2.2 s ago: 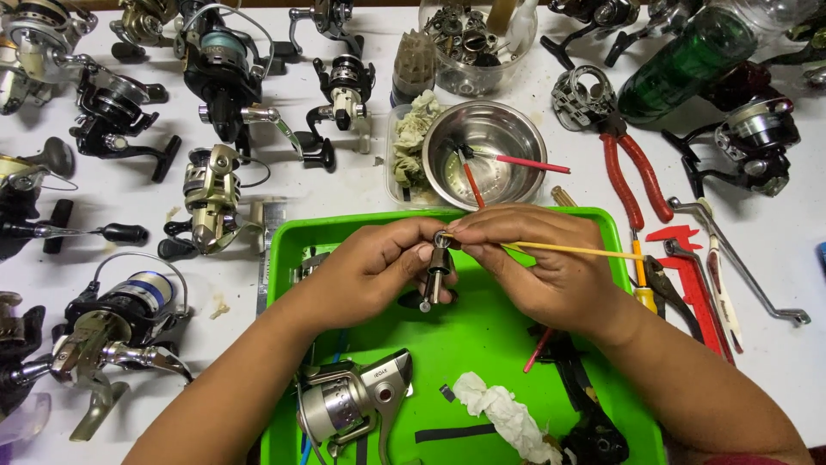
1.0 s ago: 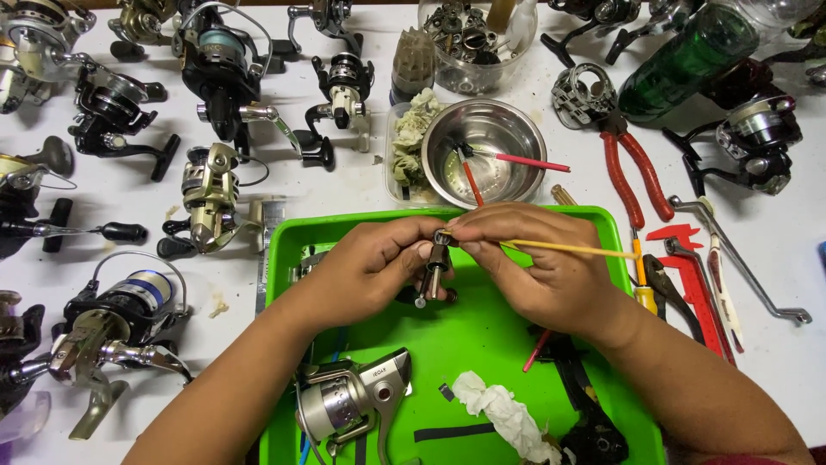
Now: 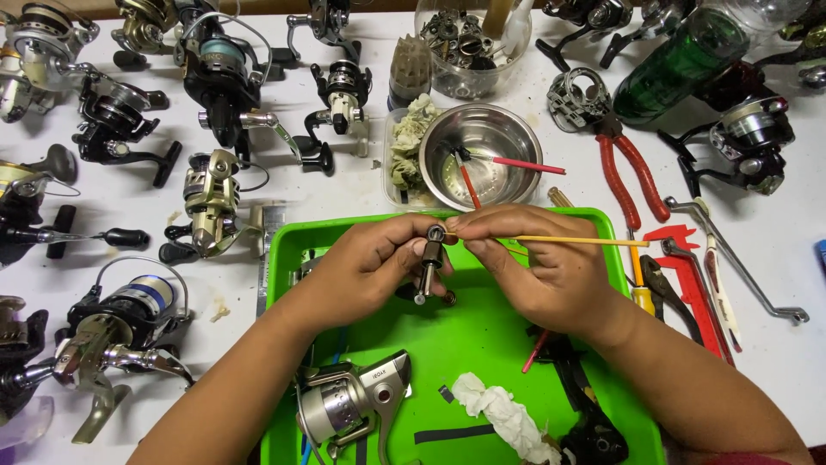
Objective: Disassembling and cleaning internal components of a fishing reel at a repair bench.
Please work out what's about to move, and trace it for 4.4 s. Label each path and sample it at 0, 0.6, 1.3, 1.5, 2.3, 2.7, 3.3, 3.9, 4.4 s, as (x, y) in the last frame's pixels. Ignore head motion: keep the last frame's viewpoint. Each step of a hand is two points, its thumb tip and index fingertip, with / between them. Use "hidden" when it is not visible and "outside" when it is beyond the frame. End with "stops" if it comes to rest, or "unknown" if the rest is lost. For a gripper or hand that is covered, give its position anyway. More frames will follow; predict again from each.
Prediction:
metal reel crank handle with black knob: (432, 254) (433, 254) (438, 256) (438, 256) (425, 233) (430, 247) (426, 245) (428, 254) (441, 259)
thin yellow wooden stick: (561, 240) (555, 246) (548, 264) (547, 263) (497, 330) (485, 340) (513, 408) stops
crumpled white tissue: (503, 413) (503, 413) (503, 413) (503, 413) (503, 413) (466, 393) (522, 405) (460, 290) (475, 282)
left hand: (428, 246)/(453, 239) (427, 245)/(452, 238) (429, 248)/(451, 243) (429, 248)/(450, 246) (408, 231)/(413, 215) (415, 247)/(423, 236) (407, 246)/(419, 228) (416, 256)/(425, 245) (430, 265)/(428, 250)
right hand: (472, 240)/(462, 234) (469, 246)/(459, 239) (461, 253)/(453, 244) (463, 251)/(455, 246) (539, 377)/(531, 352) (458, 421)/(471, 385) (486, 362)/(476, 351) (421, 297)/(427, 250) (451, 258)/(452, 239)

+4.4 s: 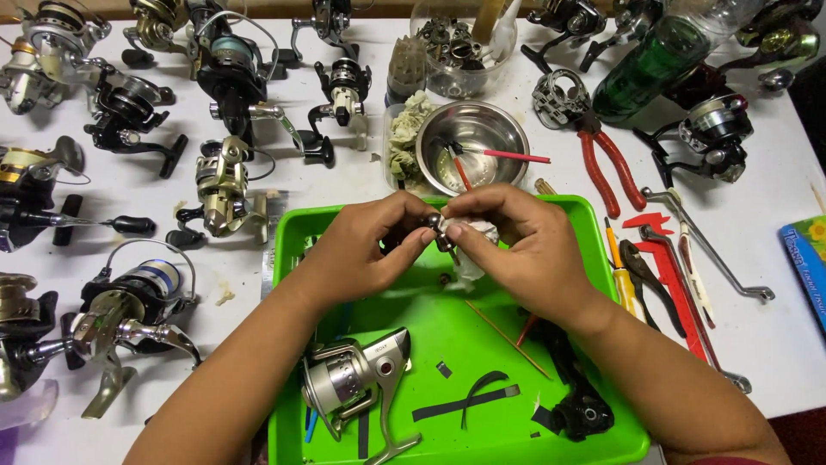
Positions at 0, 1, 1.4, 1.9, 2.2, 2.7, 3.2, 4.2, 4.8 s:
metal reel crank handle with black knob: (440, 234) (435, 216) (436, 221) (445, 224) (445, 224) (448, 224) (452, 225) (460, 222) (451, 222)
crumpled white tissue: (472, 251) (467, 241) (457, 226) (500, 272) (492, 271) (486, 238) (462, 231) (497, 257) (502, 237)
left hand: (430, 239)/(428, 226) (426, 221)/(434, 210) (431, 230)/(441, 220) (438, 233)/(451, 217) (440, 233)/(451, 217) (439, 232)/(447, 209) stops
right hand: (450, 229)/(451, 212) (438, 235)/(449, 209) (445, 233)/(447, 229) (456, 228)/(465, 224) (459, 227)/(465, 217) (453, 233)/(454, 214) stops

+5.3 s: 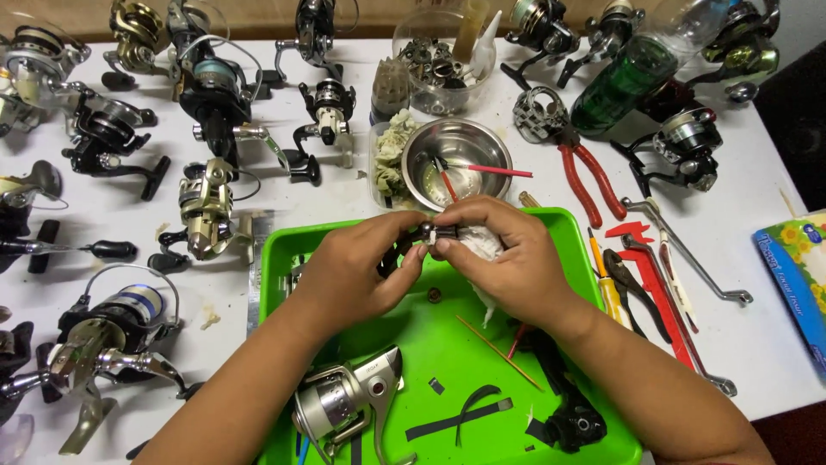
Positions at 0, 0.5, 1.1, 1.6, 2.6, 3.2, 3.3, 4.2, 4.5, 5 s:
metal reel crank handle with black knob: (435, 232) (431, 231) (426, 240) (431, 240) (444, 230) (447, 240) (447, 240) (460, 310) (440, 268) (427, 242)
crumpled white tissue: (481, 249) (470, 243) (461, 255) (462, 262) (479, 284) (480, 275) (477, 278) (519, 366) (459, 279) (499, 273)
left hand: (421, 245)/(430, 216) (409, 232)/(422, 212) (410, 241)/(422, 224) (409, 235)/(419, 214) (423, 229)/(447, 206) (418, 241)/(439, 223) (419, 238)/(435, 232) (447, 305)/(447, 291) (406, 269)/(425, 263) (409, 267)/(406, 248)
right hand: (445, 242)/(439, 217) (435, 247)/(431, 219) (426, 255)/(414, 222) (429, 249)/(432, 231) (449, 240)/(455, 240) (460, 251)/(465, 218) (461, 262)/(460, 245) (471, 316)/(471, 324) (451, 279)/(447, 260) (529, 252)/(508, 229)

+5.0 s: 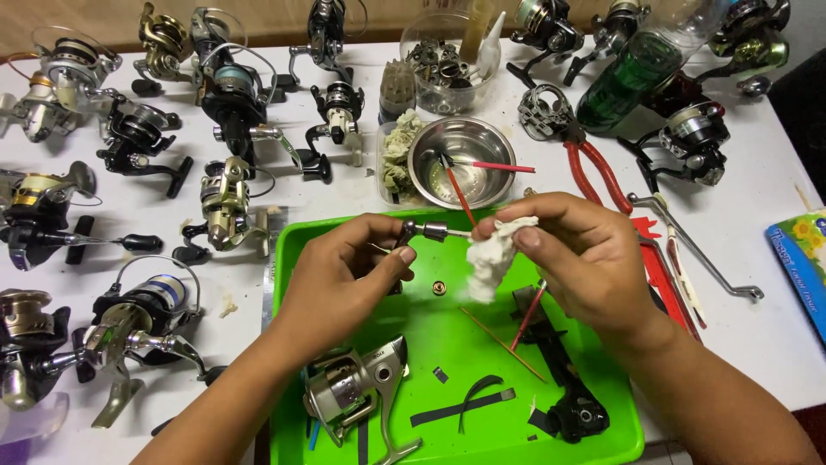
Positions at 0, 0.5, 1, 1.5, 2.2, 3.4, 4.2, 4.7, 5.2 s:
metal reel crank handle with black knob: (427, 231) (419, 232) (424, 237) (438, 250) (423, 241) (428, 239) (437, 246) (440, 253) (448, 262)
crumpled white tissue: (492, 258) (519, 282) (484, 284) (465, 276) (507, 281) (478, 274) (475, 292) (465, 293) (463, 301)
left hand: (409, 254)/(408, 238) (416, 246)/(431, 219) (426, 252)/(429, 223) (433, 264)/(443, 239) (418, 252)/(426, 235) (421, 251)/(431, 232) (428, 257)/(440, 235) (424, 260)/(445, 244) (418, 258)/(446, 252)
right hand: (520, 238)/(501, 216) (511, 225)/(508, 192) (480, 237)/(461, 213) (460, 261)/(451, 255) (501, 233)/(498, 232) (482, 241)/(476, 216) (462, 263)/(460, 236) (462, 265)/(465, 253) (463, 263)/(455, 258)

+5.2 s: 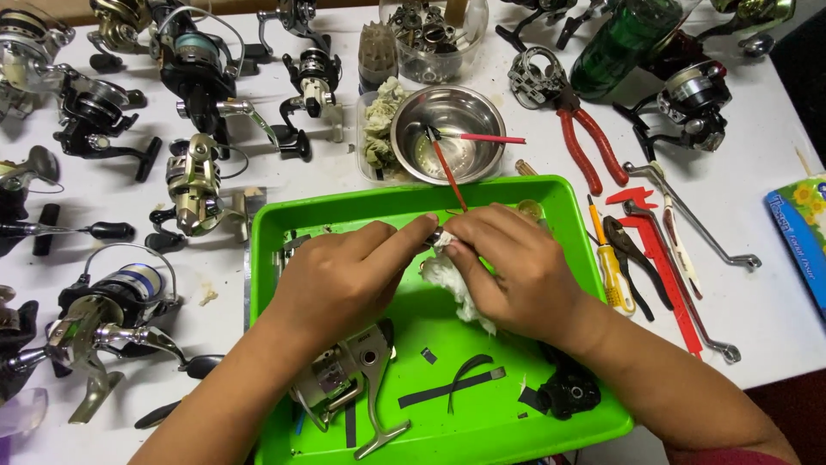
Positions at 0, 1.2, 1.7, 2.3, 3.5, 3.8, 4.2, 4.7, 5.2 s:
metal reel crank handle with black knob: (432, 239) (427, 256) (389, 254) (278, 217) (591, 209) (582, 190) (566, 179) (593, 207) (433, 407)
crumpled white tissue: (452, 279) (484, 309) (489, 290) (473, 418) stops
small round metal ring: (427, 265) (427, 265) (427, 265) (427, 265) (418, 268) (417, 269) (415, 262) (412, 243) (407, 241)
left hand: (400, 236)/(429, 228) (436, 242)/(463, 229) (383, 266)/(386, 233) (280, 231)/(300, 216) (424, 281)/(441, 265) (399, 268)/(403, 271) (403, 267)/(397, 264) (406, 257)/(418, 240) (407, 249)/(404, 241)
right hand: (448, 239)/(439, 234) (482, 257)/(462, 236) (480, 264)/(481, 241) (481, 385)/(456, 354) (581, 245)/(589, 197) (572, 221)/(579, 183) (550, 205)/(562, 167) (583, 234)/(588, 185) (458, 396)/(430, 394)

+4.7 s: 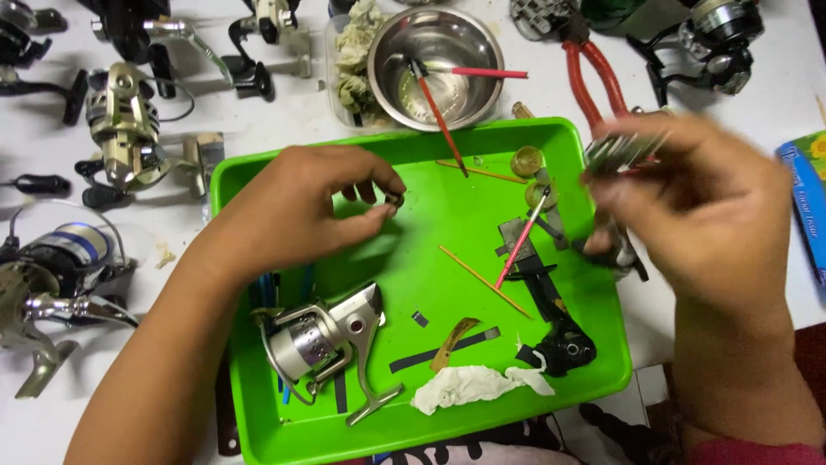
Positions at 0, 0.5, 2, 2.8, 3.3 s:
metal reel crank handle with black knob: (612, 155) (419, 380) (420, 360) stops
small round metal ring: (395, 199) (392, 194) (413, 203) (410, 205) (411, 209)
left hand: (388, 216)/(402, 195) (390, 206)/(386, 197) (401, 226)/(395, 145) (399, 226)/(391, 136) (402, 233)/(383, 127)
right hand: (593, 189)/(604, 130) (446, 364)/(415, 361) (422, 208)/(422, 194) (419, 210)/(420, 199) (417, 215)/(420, 206)

